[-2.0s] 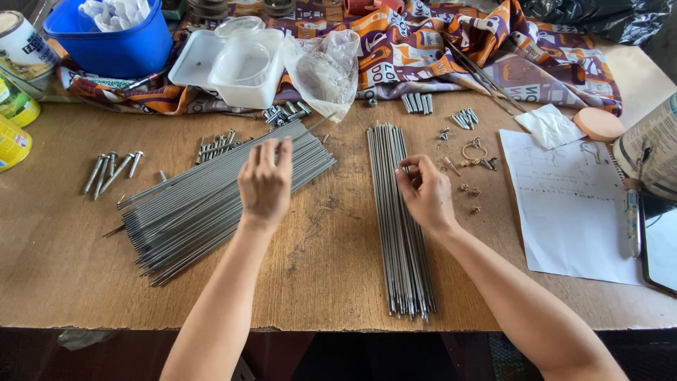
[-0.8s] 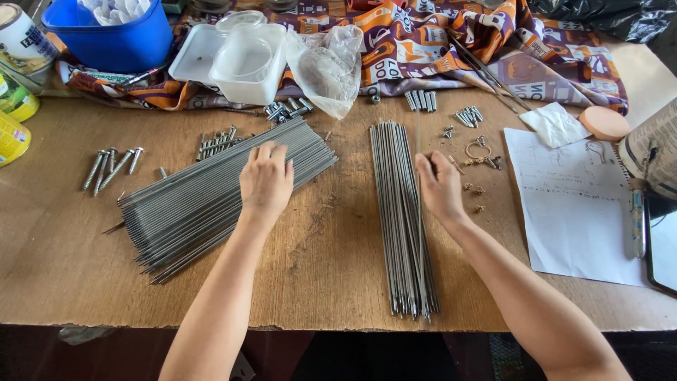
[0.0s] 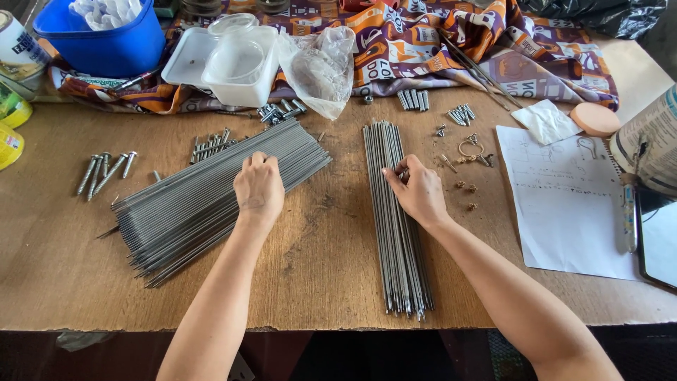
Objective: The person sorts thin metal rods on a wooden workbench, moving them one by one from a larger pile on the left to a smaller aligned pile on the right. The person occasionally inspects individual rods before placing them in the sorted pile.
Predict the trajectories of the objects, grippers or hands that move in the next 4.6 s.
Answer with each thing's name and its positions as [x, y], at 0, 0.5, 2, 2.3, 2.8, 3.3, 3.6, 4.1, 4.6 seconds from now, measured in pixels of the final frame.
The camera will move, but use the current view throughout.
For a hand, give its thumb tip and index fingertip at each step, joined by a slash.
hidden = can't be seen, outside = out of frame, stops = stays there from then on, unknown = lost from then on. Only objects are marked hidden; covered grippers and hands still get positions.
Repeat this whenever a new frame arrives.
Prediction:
thin metal rod: hidden hidden hidden hidden hidden hidden [260, 183] [309, 193] [351, 201]
left hand: [271, 179]/[275, 170] [272, 176]/[276, 169] [281, 175]/[276, 161] [282, 178]/[278, 164] [276, 189]/[279, 181] [276, 184]/[280, 176] [297, 167]/[301, 154] [353, 190]/[363, 178] [379, 209]/[380, 196]
right hand: [384, 172]/[395, 177] [389, 172]/[395, 176] [385, 173]/[395, 179] [384, 177]/[397, 180] [378, 188]/[389, 179] [375, 192]/[388, 173] [373, 192]/[386, 174] [365, 202]/[358, 194] [385, 202]/[371, 198]

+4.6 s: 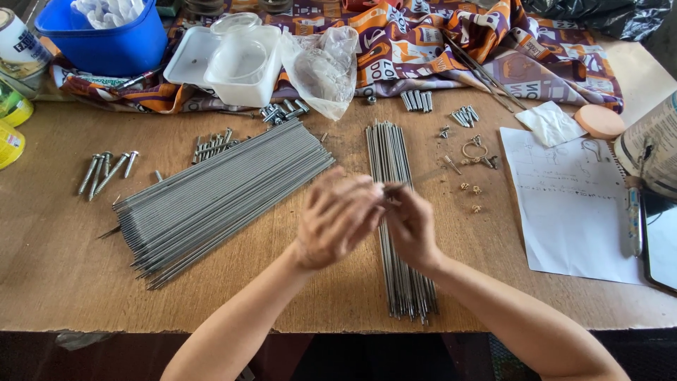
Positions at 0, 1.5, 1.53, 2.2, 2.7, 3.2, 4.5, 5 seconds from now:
thin metal rod: hidden hidden hidden [285, 187] [330, 197] [415, 216] hidden hidden
left hand: [383, 209]/[384, 197] [278, 178]/[282, 171] [278, 178]/[282, 173] [333, 172]/[342, 155] [361, 193]/[370, 168] [307, 169]/[303, 154] [279, 176]/[279, 160] [278, 173]/[281, 158]
right hand: [388, 202]/[375, 198] [380, 191]/[398, 191] [380, 191]/[398, 191] [371, 191]/[365, 192] [382, 182]/[370, 185] [420, 152]/[415, 167] [387, 172]/[400, 177] [389, 175]/[394, 189]

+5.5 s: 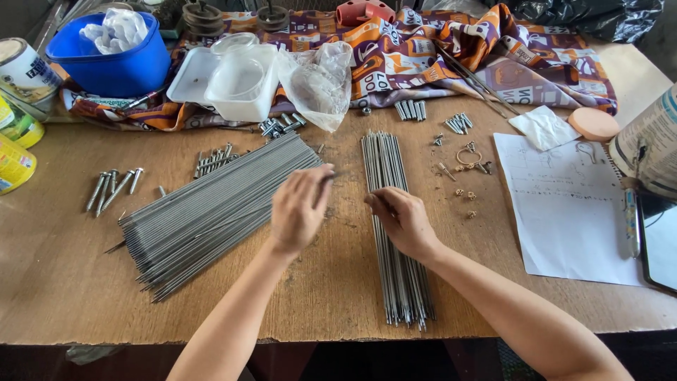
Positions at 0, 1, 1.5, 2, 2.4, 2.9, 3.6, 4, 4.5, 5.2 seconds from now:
thin metal rod: [288, 197] [415, 217] hidden hidden hidden hidden hidden hidden hidden hidden
thin metal rod: hidden hidden hidden hidden hidden [306, 211] [389, 216] [382, 225] [353, 232] [353, 232]
left hand: [331, 183]/[334, 172] [289, 190]/[278, 175] [276, 197]/[275, 183] [276, 185]/[273, 182] [275, 177]/[275, 178] [357, 203]/[358, 189] [288, 181]/[282, 171] [287, 190]/[283, 180] [282, 195]/[286, 187] [292, 179]/[288, 179]
right hand: [371, 197]/[365, 203] [410, 166]/[410, 176] [380, 172]/[395, 182] [389, 173]/[399, 182] [385, 178]/[390, 188] [369, 201]/[355, 200] [412, 162]/[406, 177] [391, 170]/[396, 181] [372, 189]/[391, 183] [361, 206]/[388, 183]

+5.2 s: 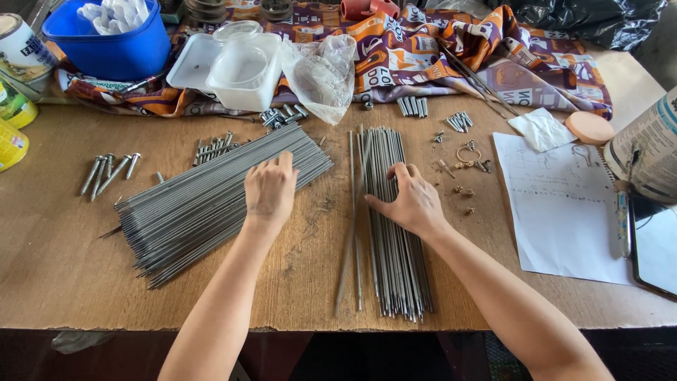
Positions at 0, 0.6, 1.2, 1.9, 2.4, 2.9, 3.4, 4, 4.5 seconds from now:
bundle of thin metal rods: [394, 222] [394, 222] [394, 222] [394, 222] [394, 222] [400, 219] [403, 215] [419, 213] [419, 214]
thin metal rod: hidden [288, 219] [343, 210] [365, 224] hidden hidden hidden hidden hidden
left hand: [294, 172]/[290, 171] [334, 190]/[332, 182] [370, 186]/[368, 176] [350, 194]/[344, 191] [358, 193]/[361, 196] [384, 195]/[382, 196] [406, 210]/[379, 192] [441, 233]/[422, 201] [415, 209]/[410, 213]
right hand: [363, 200]/[390, 179] [366, 197]/[388, 179] [344, 221]/[334, 216] [371, 193]/[379, 196] [421, 159]/[422, 164] [413, 173]/[407, 171] [405, 177]/[403, 170] [396, 187]/[404, 170] [393, 192]/[410, 169]

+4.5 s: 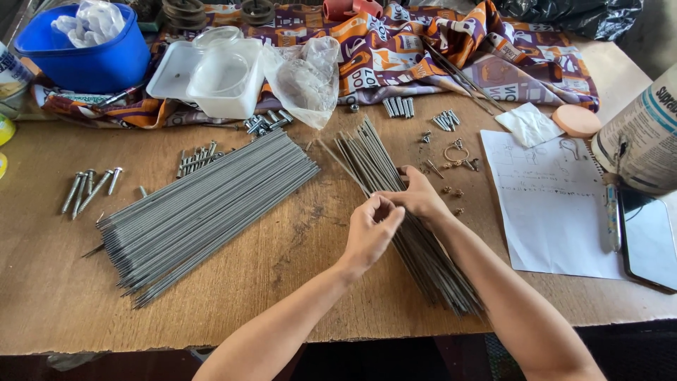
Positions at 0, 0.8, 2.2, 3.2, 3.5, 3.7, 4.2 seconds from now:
bundle of thin metal rods: [407, 217] [417, 215] [407, 214] [392, 193] [382, 189] [374, 189] [354, 187]
left hand: [403, 213]/[398, 217] [371, 198]/[369, 198] [393, 208]/[383, 196] [359, 217]/[362, 201] [344, 205]/[342, 196] [349, 209]/[336, 197] [335, 179]/[335, 185]
right hand: [382, 195]/[399, 171] [394, 188]/[418, 162] [384, 187]/[387, 183] [488, 129]/[485, 137] [488, 130]/[470, 140] [472, 132]/[448, 141] [454, 140]/[439, 144]

